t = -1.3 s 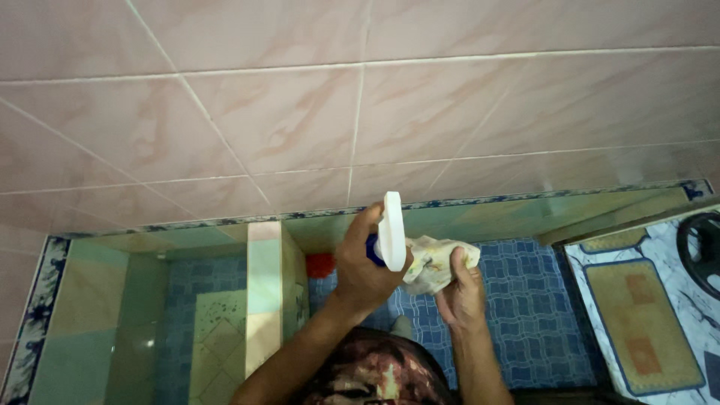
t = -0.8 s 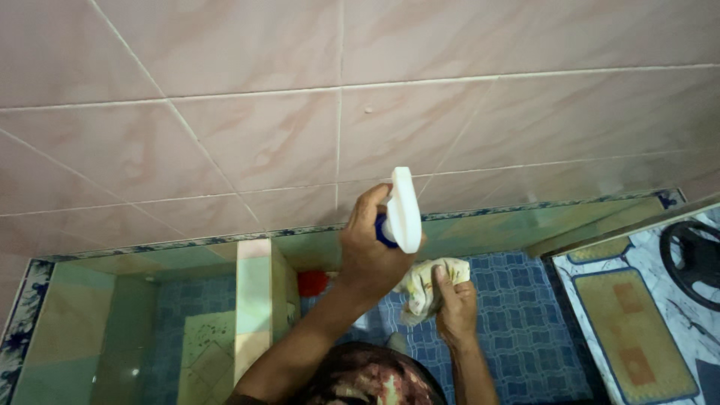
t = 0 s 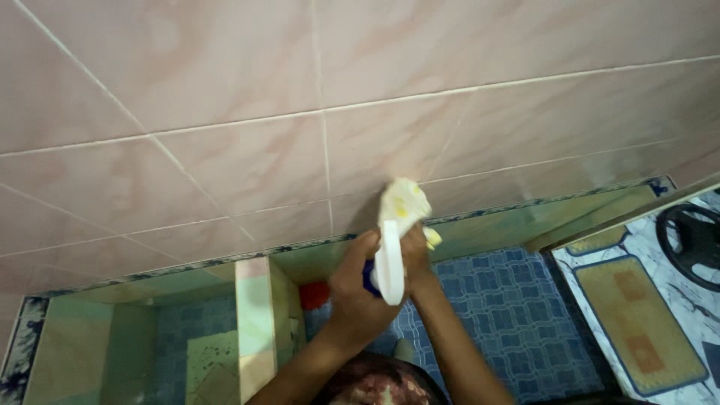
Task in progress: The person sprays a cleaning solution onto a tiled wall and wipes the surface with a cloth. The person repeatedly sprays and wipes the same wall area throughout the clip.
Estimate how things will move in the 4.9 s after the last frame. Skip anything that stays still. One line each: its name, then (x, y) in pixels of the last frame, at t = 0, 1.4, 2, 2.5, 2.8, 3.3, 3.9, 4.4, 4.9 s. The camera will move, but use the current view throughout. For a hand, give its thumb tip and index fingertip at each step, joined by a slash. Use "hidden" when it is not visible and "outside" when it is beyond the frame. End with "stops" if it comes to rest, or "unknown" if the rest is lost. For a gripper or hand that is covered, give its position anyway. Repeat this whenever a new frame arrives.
blue spray bottle with white trigger head: (386, 268) (344, 262) (348, 262) (355, 259) (351, 251) (361, 243) (346, 235) (351, 247) (361, 245)
white cloth with yellow print: (405, 206) (377, 183) (379, 202) (379, 167) (380, 210) (416, 173) (414, 164) (421, 167) (409, 206)
left hand: (405, 266)/(378, 232) (364, 261)/(333, 230) (365, 261)/(335, 227) (375, 260)/(343, 222) (370, 250)/(342, 218) (376, 248)/(351, 213) (359, 239)/(337, 207) (363, 249)/(346, 219) (373, 242)/(354, 207)
right hand: (382, 230)/(385, 212) (342, 191)/(341, 176) (347, 213)/(350, 196) (356, 182)/(355, 165) (360, 220)/(357, 206) (392, 182)/(390, 164) (388, 184)/(388, 168) (400, 185)/(399, 164) (393, 212)/(388, 198)

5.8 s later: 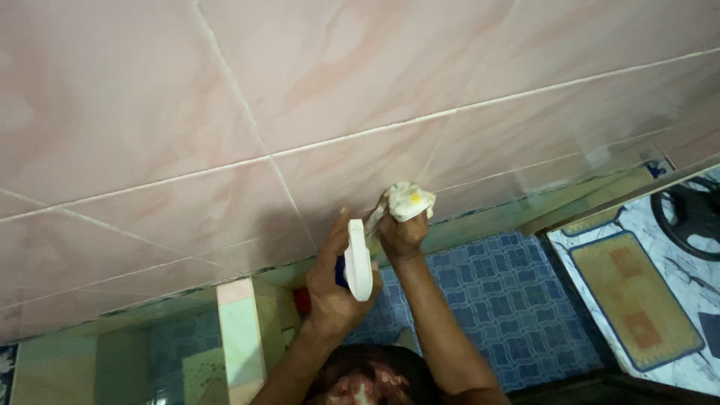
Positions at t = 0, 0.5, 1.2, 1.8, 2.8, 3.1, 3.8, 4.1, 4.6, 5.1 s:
blue spray bottle with white trigger head: (356, 264) (361, 267) (356, 276) (348, 286) (341, 291) (344, 291) (355, 295) (360, 294) (358, 272) (366, 280)
white cloth with yellow print: (408, 201) (429, 170) (394, 149) (391, 151) (426, 148) (429, 148) (414, 160) (397, 165) (367, 190) (440, 172)
left hand: (370, 263)/(347, 225) (378, 264)/(353, 224) (377, 272)/(350, 230) (368, 279)/(334, 238) (359, 277)/(329, 240) (363, 282)/(330, 243) (374, 284)/(343, 243) (380, 285)/(351, 247) (381, 268)/(348, 225) (386, 275)/(355, 233)
right hand: (393, 197)/(390, 190) (411, 176)/(408, 154) (378, 165)/(374, 140) (360, 157)/(358, 141) (407, 138)/(412, 128) (406, 137)/(414, 127) (401, 152)/(404, 140) (394, 154)/(396, 149) (358, 183)/(363, 175) (430, 166)/(436, 158)

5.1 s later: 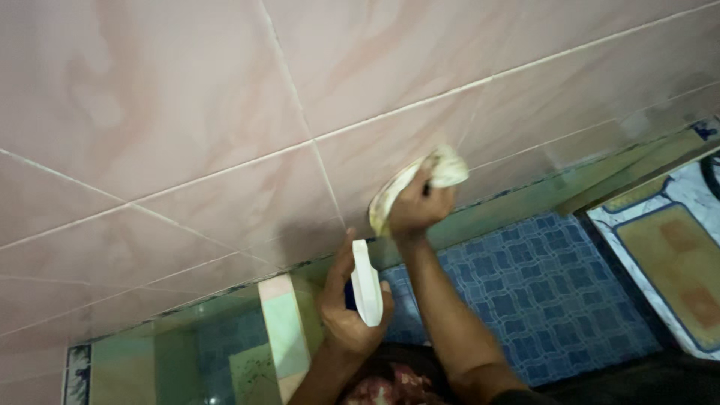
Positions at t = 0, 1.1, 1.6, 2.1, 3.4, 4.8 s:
blue spray bottle with white trigger head: (363, 287) (386, 282) (386, 276) (395, 279) (391, 283) (382, 291)
white cloth with yellow print: (436, 170) (418, 180) (453, 175) (420, 197) (452, 182) (409, 197)
left hand: (383, 280)/(349, 240) (406, 276)/(378, 236) (405, 271)/(376, 230) (415, 275)/(389, 231) (411, 281)/(384, 235) (401, 285)/(373, 239)
right hand: (425, 164)/(431, 156) (396, 179)/(401, 173) (469, 162)/(473, 154) (429, 184)/(431, 182) (473, 168)/(461, 177) (415, 189)/(409, 194)

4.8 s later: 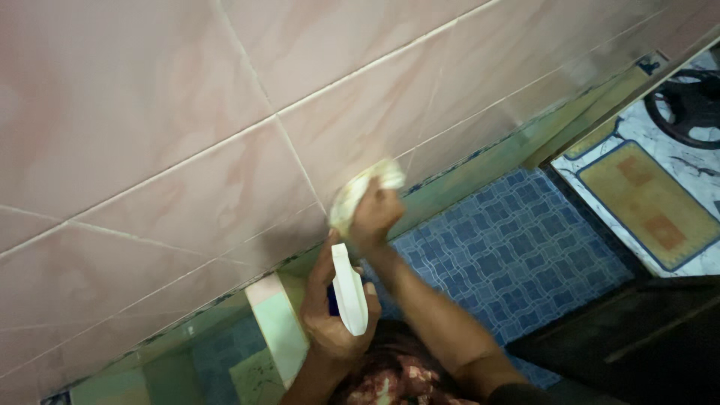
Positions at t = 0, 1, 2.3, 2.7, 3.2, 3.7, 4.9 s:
blue spray bottle with white trigger head: (348, 292) (333, 289) (326, 293) (324, 307) (307, 301) (274, 310) (270, 287)
white cloth with yellow print: (368, 185) (341, 205) (369, 182) (352, 102) (341, 189) (388, 233) (382, 253)
left hand: (367, 282)/(329, 240) (352, 283)/(318, 248) (342, 283)/(300, 259) (338, 294)/(294, 266) (323, 293)/(274, 270) (295, 297)/(238, 284) (292, 274)/(233, 260)
right hand: (373, 175)/(368, 182) (335, 208)/(334, 199) (348, 193)/(338, 176) (330, 141)/(317, 112) (324, 208)/(315, 196) (389, 244)/(384, 225) (380, 258)/(371, 234)

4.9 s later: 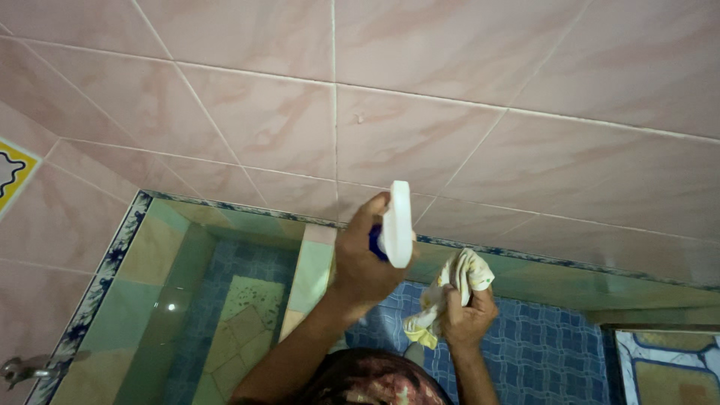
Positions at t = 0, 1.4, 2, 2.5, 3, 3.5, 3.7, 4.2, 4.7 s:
blue spray bottle with white trigger head: (394, 232) (368, 236) (374, 230) (360, 237) (362, 251) (361, 259) (366, 257) (365, 266) (367, 267)
white cloth with yellow print: (459, 282) (447, 158) (400, 116) (520, 159) (403, 182) (418, 138) (403, 172) (423, 159) (411, 207)
left hand: (413, 236)/(389, 194) (389, 246)/(363, 202) (393, 237)/(368, 191) (380, 247)/(350, 204) (379, 253)/(352, 211) (381, 261)/(351, 218) (384, 262)/(354, 219) (381, 265)/(356, 225) (383, 268)/(362, 226)
right hand: (454, 285)/(462, 261) (430, 166)/(421, 156) (386, 142)/(382, 145) (454, 153)/(448, 148) (383, 192)/(381, 184) (401, 164)/(397, 165) (383, 183)/(379, 175) (398, 186)/(394, 165) (389, 210)/(389, 200)

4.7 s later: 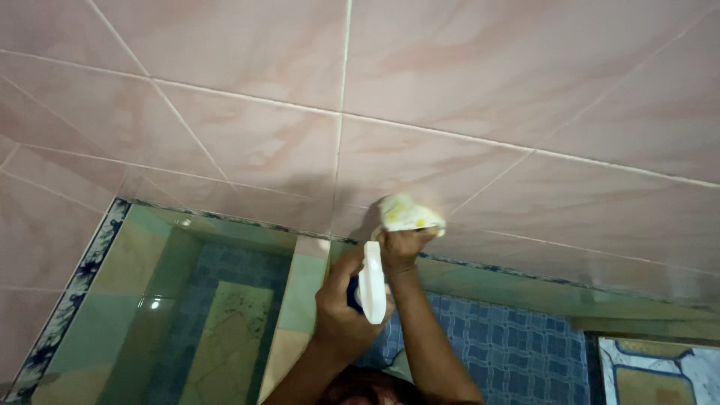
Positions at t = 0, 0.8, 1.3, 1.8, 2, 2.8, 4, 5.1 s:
blue spray bottle with white trigger head: (369, 286) (382, 278) (378, 282) (394, 282) (401, 274) (399, 285) (377, 291) (375, 301)
white cloth with yellow print: (409, 215) (425, 217) (408, 232) (440, 234) (428, 243) (448, 230) (436, 196) (410, 186)
left hand: (385, 285)/(364, 244) (398, 281)/(381, 238) (393, 284)/(376, 243) (408, 292)/(394, 245) (413, 282)/(400, 240) (414, 291)/(400, 246) (395, 297)/(373, 255) (393, 301)/(367, 262)
right hand: (388, 218)/(387, 207) (395, 223)/(398, 212) (383, 233)/(387, 224) (413, 236)/(414, 226) (411, 246)/(413, 236) (424, 238)/(424, 226) (408, 208)/(406, 192) (384, 194)/(383, 178)

